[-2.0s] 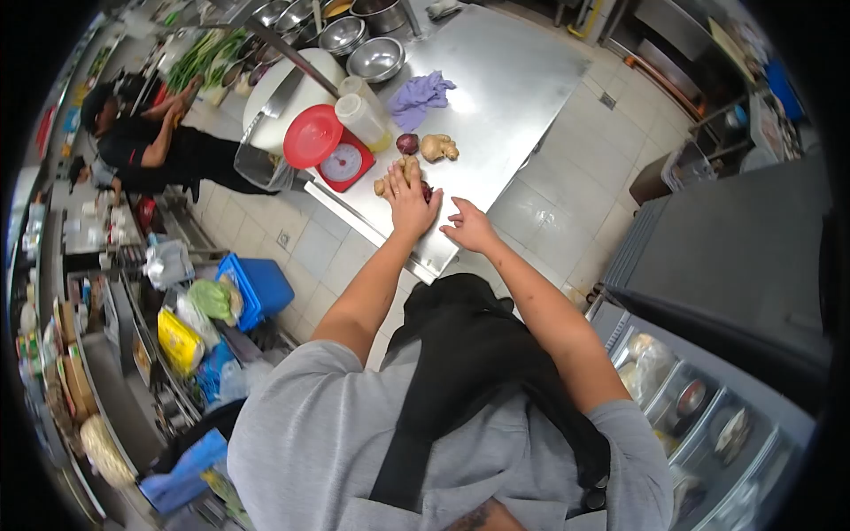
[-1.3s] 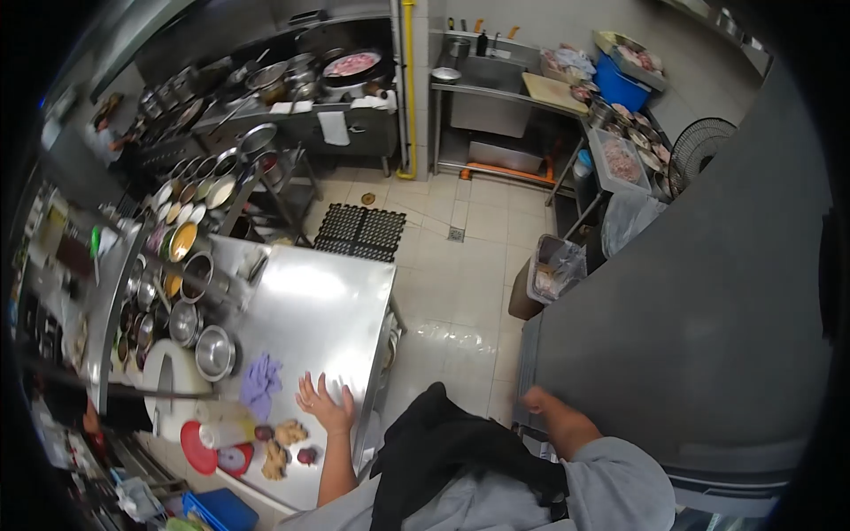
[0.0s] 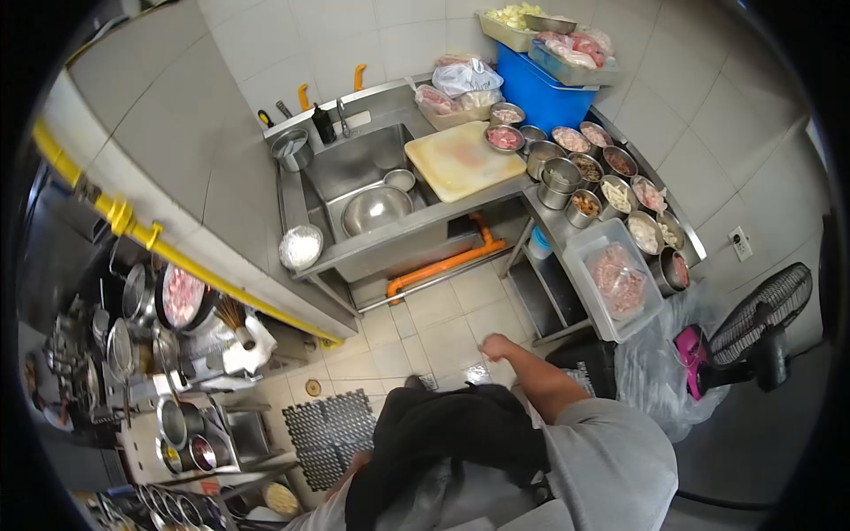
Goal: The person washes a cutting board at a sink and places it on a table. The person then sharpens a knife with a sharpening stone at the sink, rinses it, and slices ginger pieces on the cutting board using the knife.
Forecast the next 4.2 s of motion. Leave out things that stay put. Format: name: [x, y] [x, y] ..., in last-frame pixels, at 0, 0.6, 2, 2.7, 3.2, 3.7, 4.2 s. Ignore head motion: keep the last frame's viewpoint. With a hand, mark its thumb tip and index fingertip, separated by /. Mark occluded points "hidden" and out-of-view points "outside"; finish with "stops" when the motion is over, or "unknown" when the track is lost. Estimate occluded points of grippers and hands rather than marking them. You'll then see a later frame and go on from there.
yellowed white cutting board: [462, 159] [462, 159] [396, 149] [337, 160] [342, 154] [345, 166] [383, 163]
left hand: [375, 453]/[374, 456] [419, 187]/[420, 191] [358, 155]/[365, 163] [326, 167]/[326, 173] [328, 159]/[330, 163] [307, 161]/[311, 171] [375, 134]/[369, 131]
right hand: [476, 350]/[484, 349] [499, 178]/[496, 183] [503, 152]/[500, 156] [363, 131]/[363, 140] [326, 143]/[322, 140] [382, 141]/[375, 156] [398, 141]/[396, 141]

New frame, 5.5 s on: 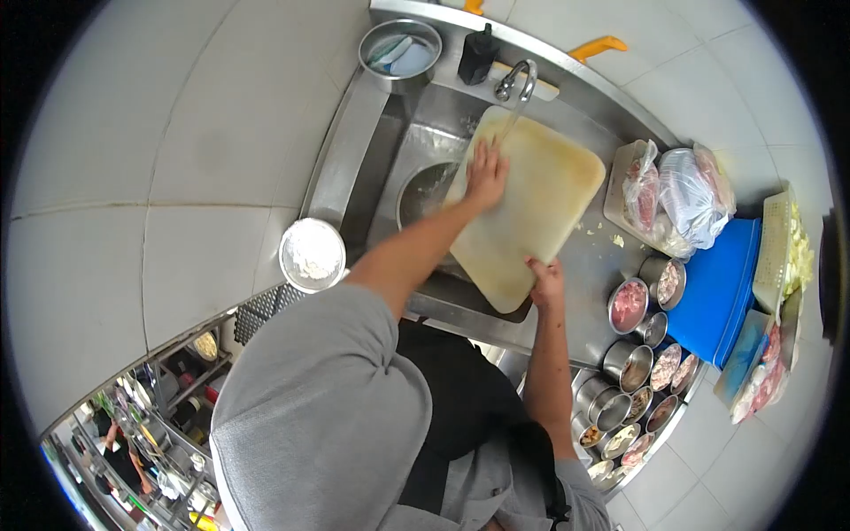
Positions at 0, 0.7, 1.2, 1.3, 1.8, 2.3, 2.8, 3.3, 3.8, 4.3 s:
yellowed white cutting board: [525, 206] [576, 249] [550, 290] [545, 307] [517, 382] [336, 446] [267, 506] [261, 509] stops
purple cloth: hidden hidden hidden hidden [233, 504] [233, 504] [233, 504] [233, 504] [232, 506] outside
left hand: [507, 163]/[494, 138] [524, 109]/[493, 96] [562, 282]/[569, 239] [521, 256]/[516, 220] [398, 404]/[398, 381] [329, 488]/[329, 481] [287, 524]/[287, 515] [285, 519]/[291, 517] outside outside
right hand: [526, 260]/[527, 249] [570, 301]/[575, 290] [565, 309]/[576, 287] [576, 320]/[586, 297] [551, 389]/[551, 355] [380, 465]/[369, 450] [267, 510]/[264, 503] [239, 507]/[240, 501] [222, 515]/[223, 514] outside

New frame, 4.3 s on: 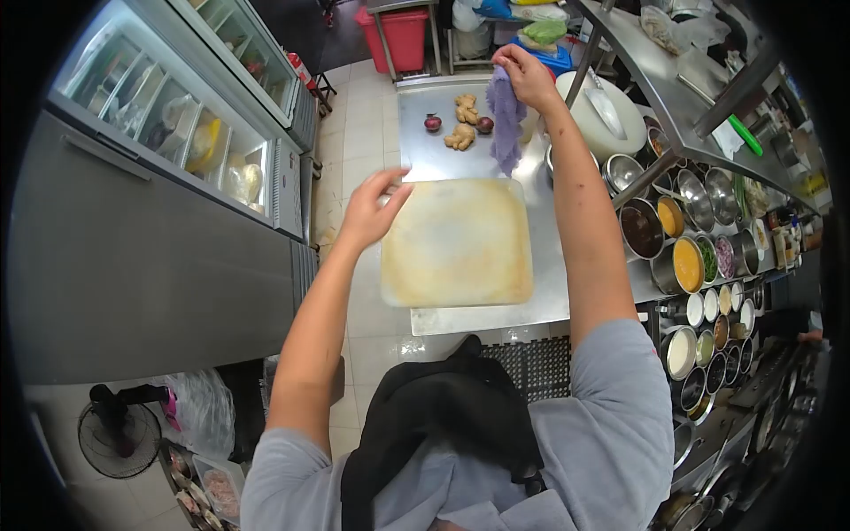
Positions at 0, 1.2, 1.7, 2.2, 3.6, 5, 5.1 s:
yellowed white cutting board: [457, 243] [453, 244] [458, 257] [511, 244] [534, 268] [482, 250] [484, 249]
purple cloth: [505, 117] [246, 315] [223, 318] [382, 301] [426, 317] [461, 343] [465, 346]
left hand: [408, 190]/[404, 171] [239, 286]/[254, 281] [239, 299]/[244, 259] [377, 252]/[404, 219] [477, 256]/[492, 240] [399, 230]/[402, 246] [409, 251]/[409, 260]
right hand: [499, 58]/[496, 57] [401, 285]/[400, 287] [437, 309]/[442, 292] [513, 382]/[516, 334] [489, 384]/[505, 343] [450, 305]/[452, 289] [452, 301]/[446, 289]

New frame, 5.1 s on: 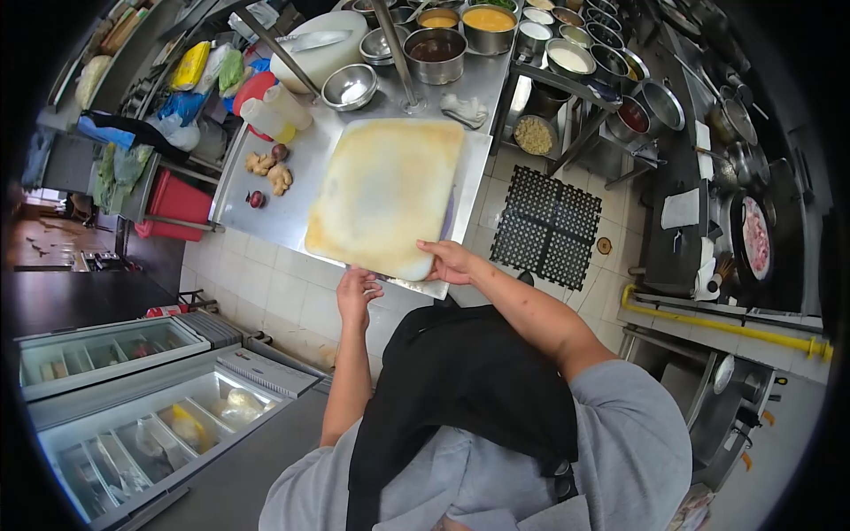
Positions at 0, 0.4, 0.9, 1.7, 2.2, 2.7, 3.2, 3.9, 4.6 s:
left hand: [355, 267]/[365, 272] [413, 232]/[396, 223] [460, 236]/[433, 198] [747, 161]/[739, 156] [796, 183]/[793, 173] [789, 207]/[785, 199] [708, 250]/[703, 257] [532, 312]/[517, 316] [449, 268]/[430, 266]
right hand: [419, 243]/[408, 245] [499, 263]/[500, 278] [591, 257]/[599, 270] [643, 303]/[636, 307] [603, 253]/[594, 253] [622, 232]/[612, 228] [599, 244]/[590, 245] [466, 108]/[456, 107] [476, 128]/[452, 107]

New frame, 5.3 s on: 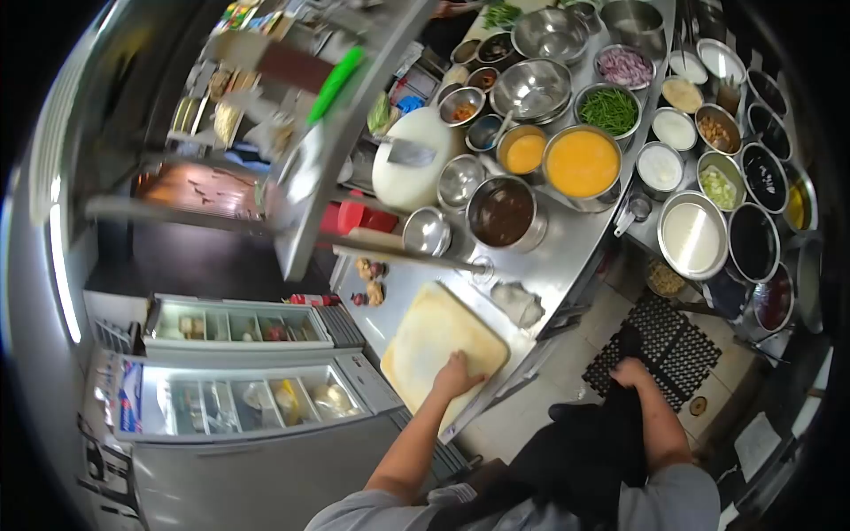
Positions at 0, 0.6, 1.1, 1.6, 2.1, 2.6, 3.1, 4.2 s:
left hand: [486, 378]/[459, 352] [481, 374]/[458, 359] [480, 373]/[464, 357] [488, 378]/[463, 366] [482, 375]/[468, 354] [526, 418]/[517, 401] outside unknown
right hand: [608, 371]/[620, 377] [654, 385]/[651, 389] [639, 386]/[636, 389] [643, 362]/[643, 364] [649, 390]/[647, 400] [585, 518]/[586, 516] outside outside

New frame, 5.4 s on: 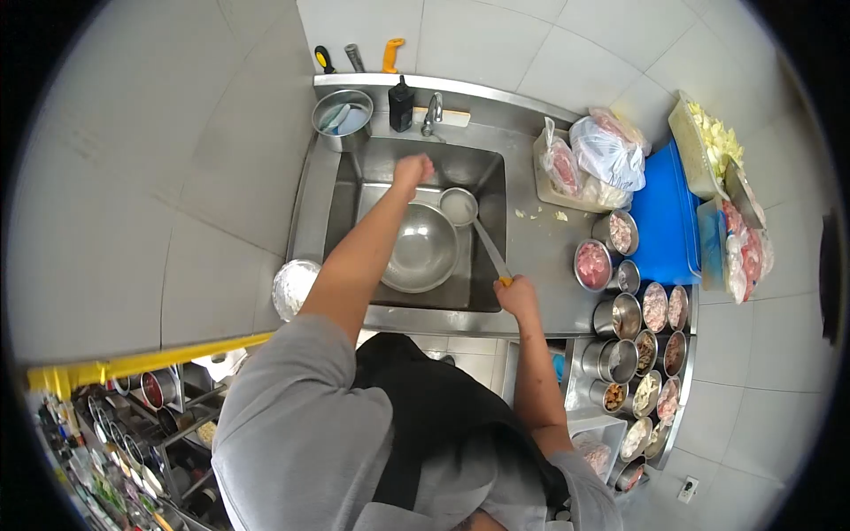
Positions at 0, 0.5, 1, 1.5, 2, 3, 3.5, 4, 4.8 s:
orange-handled knife: [494, 256] [460, 203] [443, 182] [490, 221] [519, 271] [500, 276] [496, 264] [511, 270] [538, 327]
left hand: [424, 155]/[430, 162] [423, 163]/[428, 172] [439, 174]/[444, 178] [412, 154]/[418, 164] [438, 156]/[426, 162] [463, 225]/[467, 225] [476, 234]/[477, 235] [478, 225]/[477, 224] [488, 109]/[484, 105]
right hand: [496, 282]/[511, 283] [465, 218]/[480, 213] [440, 190]/[448, 179] [498, 247]/[511, 244] [515, 286]/[524, 281] [507, 309]/[512, 295] [503, 297]/[508, 284] [510, 293]/[517, 282] [523, 354]/[527, 348]

